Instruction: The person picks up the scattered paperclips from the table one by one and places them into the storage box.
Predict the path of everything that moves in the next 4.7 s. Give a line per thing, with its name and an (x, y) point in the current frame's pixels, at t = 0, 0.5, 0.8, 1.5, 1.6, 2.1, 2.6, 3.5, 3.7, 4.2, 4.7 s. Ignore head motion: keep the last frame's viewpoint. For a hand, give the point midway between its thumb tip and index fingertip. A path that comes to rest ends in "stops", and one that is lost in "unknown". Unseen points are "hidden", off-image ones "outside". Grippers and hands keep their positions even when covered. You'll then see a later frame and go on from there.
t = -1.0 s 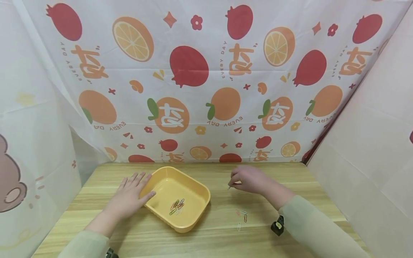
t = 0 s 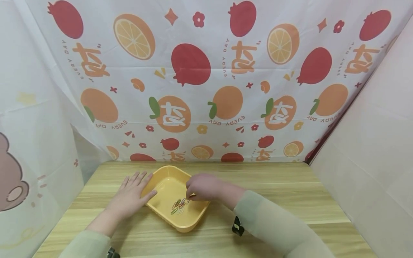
right hand: (178, 201) (176, 204) (176, 205) (174, 204) (175, 202) (179, 195) (198, 192) (236, 206) (237, 209) (237, 213) (237, 213)

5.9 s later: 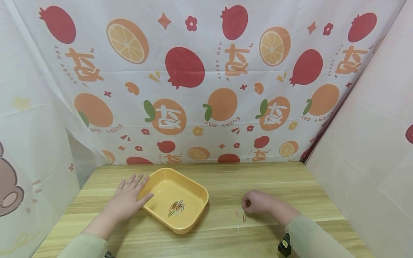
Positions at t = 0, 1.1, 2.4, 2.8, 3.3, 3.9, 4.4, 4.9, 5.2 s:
light green paperclip: (243, 211) (243, 211) (244, 209) (242, 202) (232, 190) (212, 186) (189, 196) (179, 205) (178, 207)
right hand: (235, 211) (237, 212) (234, 209) (231, 202) (223, 190) (204, 186) (179, 197) (170, 205) (169, 207)

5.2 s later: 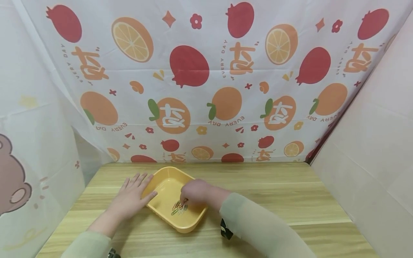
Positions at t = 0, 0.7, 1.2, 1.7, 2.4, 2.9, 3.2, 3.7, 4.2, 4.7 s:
red paperclip: (248, 219) (248, 219) (248, 219) (248, 219) (248, 219) (248, 219) (248, 219) (249, 219) (248, 218) (244, 210)
right hand: (173, 206) (174, 203) (183, 192) (212, 196) (237, 216) (236, 219) (236, 219) (237, 220) (237, 218) (234, 210)

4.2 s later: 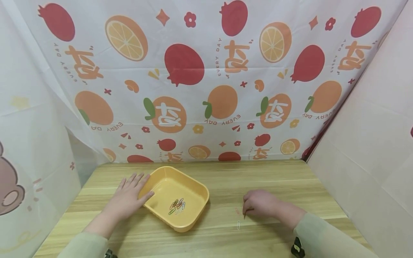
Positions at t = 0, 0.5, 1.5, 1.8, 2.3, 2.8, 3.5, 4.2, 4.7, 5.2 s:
red paperclip: (245, 216) (241, 208) (206, 190) (189, 194) (180, 200) (178, 205) hidden hidden hidden hidden
right hand: (234, 216) (231, 208) (196, 192) (179, 194) (171, 200) (170, 208) (170, 206) (177, 194) (203, 197) (226, 207)

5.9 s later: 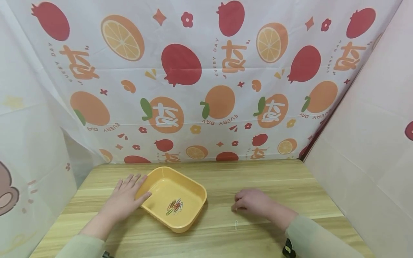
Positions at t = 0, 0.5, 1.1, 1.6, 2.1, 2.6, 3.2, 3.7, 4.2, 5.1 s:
pink paperclip: (235, 211) (235, 211) (235, 212) (236, 211) (236, 211) (236, 211) (236, 212) (236, 212) (236, 211) (231, 199)
right hand: (224, 212) (224, 212) (226, 212) (227, 212) (229, 211) (229, 211) (231, 213) (228, 214) (227, 212) (221, 199)

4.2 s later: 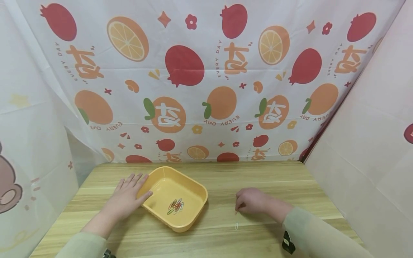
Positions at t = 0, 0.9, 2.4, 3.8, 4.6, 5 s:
pink paperclip: (236, 211) (232, 199) (182, 192) hidden hidden hidden
right hand: (227, 212) (222, 199) (172, 193) (167, 199) (190, 200) (214, 213)

